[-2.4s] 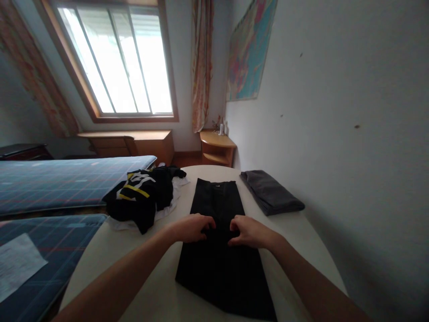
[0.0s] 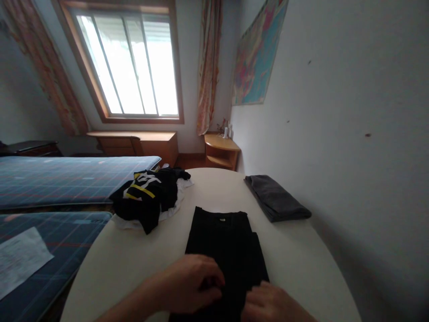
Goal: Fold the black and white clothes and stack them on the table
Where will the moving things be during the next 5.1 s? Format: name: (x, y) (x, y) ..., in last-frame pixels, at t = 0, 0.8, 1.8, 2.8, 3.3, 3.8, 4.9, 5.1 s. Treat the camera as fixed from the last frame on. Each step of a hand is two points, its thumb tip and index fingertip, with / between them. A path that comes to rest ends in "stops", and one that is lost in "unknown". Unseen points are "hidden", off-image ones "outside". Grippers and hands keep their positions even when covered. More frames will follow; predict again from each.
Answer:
plain black pants: (225, 259) (223, 269) (225, 262) (226, 259) (225, 253) (225, 235) (225, 203) (224, 203)
left hand: (213, 295)/(222, 290) (206, 236)/(212, 226) (204, 211)/(205, 205) (201, 205)/(203, 200) (215, 219)/(215, 207) (223, 224)/(225, 211) (202, 227)/(203, 211) (200, 226)/(197, 213)
right hand: outside (241, 243)/(241, 235) (243, 213)/(241, 207) (239, 209)/(237, 206) (232, 229)/(231, 214) (226, 227)/(227, 210) (244, 231)/(242, 207) (252, 229)/(252, 210)

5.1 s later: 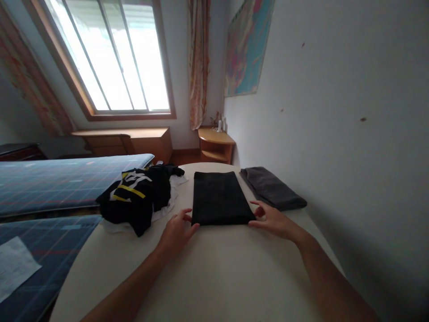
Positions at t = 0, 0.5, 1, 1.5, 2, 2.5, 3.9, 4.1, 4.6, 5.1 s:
plain black pants: (220, 198) (220, 199) (221, 201) (220, 202) (218, 214) (221, 232) (222, 268) (222, 268) (222, 267) (221, 255)
left hand: (196, 223)/(192, 211) (195, 221)/(194, 217) (203, 228)/(210, 219) (204, 231)/(209, 229) (198, 251)/(203, 254) (209, 248)/(212, 246) (193, 225)/(194, 211) (193, 225)/(193, 212) (192, 226)/(193, 220) (193, 202)/(193, 198)
right hand: (249, 223)/(249, 203) (250, 221)/(244, 212) (240, 225)/(234, 214) (234, 234)/(225, 228) (225, 243)/(235, 251) (223, 251)/(214, 240) (237, 222)/(240, 216) (238, 223)/(241, 217) (239, 224)/(238, 218) (238, 200)/(236, 195)

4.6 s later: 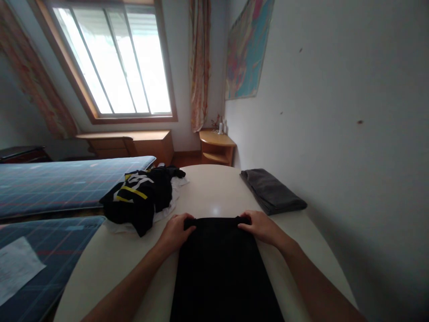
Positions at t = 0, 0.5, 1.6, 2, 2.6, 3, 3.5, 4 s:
plain black pants: (223, 268) (221, 256) (225, 266) (223, 267) (224, 263) (224, 265) (223, 265) (218, 263)
left hand: (192, 227)/(194, 221) (194, 203)/(194, 199) (190, 272)/(191, 260) (195, 285)/(197, 275) (186, 260)/(190, 234) (182, 242)/(189, 239) (180, 243)/(190, 240) (177, 238)/(185, 235)
right hand: (239, 225)/(238, 220) (238, 201)/(236, 197) (264, 262)/(261, 255) (267, 282)/(243, 261) (214, 271)/(206, 270) (220, 278)/(210, 277) (203, 303)/(198, 298) (199, 303)/(186, 291)

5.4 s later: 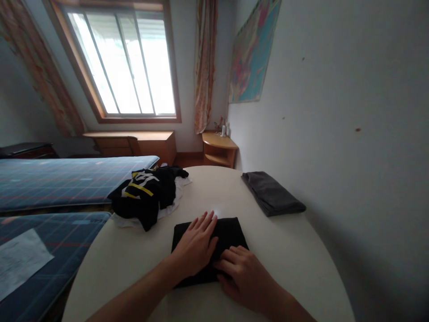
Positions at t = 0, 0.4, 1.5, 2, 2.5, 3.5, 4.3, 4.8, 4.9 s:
plain black pants: (211, 249) (212, 252) (220, 264) (230, 274) (238, 246) (232, 235) (267, 184) (274, 189) (273, 189)
left hand: (213, 239)/(218, 218) (219, 251)/(224, 228) (203, 239)/(203, 235) (209, 239)/(211, 234) (218, 261)/(228, 254) (224, 236)/(220, 217) (255, 192)/(255, 171) (274, 203)/(267, 184) (273, 203)/(266, 186)
right hand: (220, 275)/(214, 271) (225, 238)/(221, 227) (242, 242)/(236, 225) (222, 240)/(220, 236) (240, 220)/(242, 217) (243, 236)/(239, 215) (273, 179)/(268, 165) (285, 187)/(276, 178) (284, 189)/(275, 180)

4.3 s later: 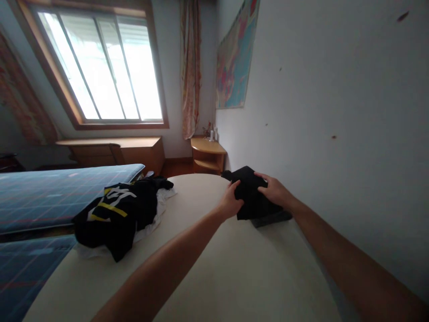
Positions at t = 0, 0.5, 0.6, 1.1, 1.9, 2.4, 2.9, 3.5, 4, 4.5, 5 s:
plain black pants: (253, 194) (261, 194) (260, 194) (258, 195) (256, 207) stops
black T-shirt with yellow and white print: (113, 207) (113, 207) (113, 207) (113, 207) (113, 207) (116, 202) (142, 196) (183, 210) (211, 244) (213, 264) (208, 246)
left hand: (242, 203)/(241, 180) (262, 212)/(254, 192) (261, 213)/(254, 194) (249, 242)/(255, 224) (187, 219)/(191, 210) (144, 208)/(148, 205) (172, 197)/(176, 198) (191, 220)/(191, 204) (210, 267)/(209, 267) (190, 244)/(195, 226) (171, 200)/(175, 199)
right hand: (260, 188)/(254, 172) (272, 194)/(263, 185) (271, 196)/(262, 187) (251, 193)/(257, 186) (224, 220)/(225, 210) (224, 222)/(226, 211) (221, 221)/(222, 210) (218, 228)/(213, 227) (229, 217)/(226, 219) (229, 229)/(227, 228) (241, 205)/(239, 203)

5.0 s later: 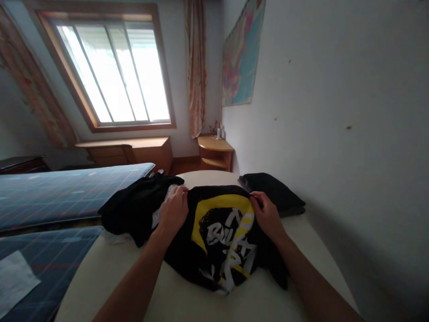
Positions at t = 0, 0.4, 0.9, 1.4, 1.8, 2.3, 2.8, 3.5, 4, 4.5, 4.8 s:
black T-shirt with yellow and white print: (221, 234) (224, 250) (226, 251) (244, 268) (251, 264) (253, 256) (246, 261) (235, 260) (235, 265) (215, 248) (213, 245)
left hand: (185, 193)/(189, 192) (219, 221)/(223, 222) (214, 238)/(217, 229) (214, 235)/(215, 220) (224, 231)/(228, 215) (221, 215)/(219, 218) (202, 242)/(207, 229) (197, 202)/(191, 195) (180, 225)/(185, 212) (185, 213)/(182, 201) (188, 219)/(192, 206)
right hand: (252, 198)/(250, 196) (239, 209)/(235, 199) (242, 230)/(239, 229) (239, 212)/(234, 210) (253, 198)/(248, 196) (261, 193)/(258, 190) (269, 189)/(266, 187) (256, 197)/(256, 190) (256, 223)/(245, 218) (231, 259)/(221, 237) (234, 237)/(225, 238)

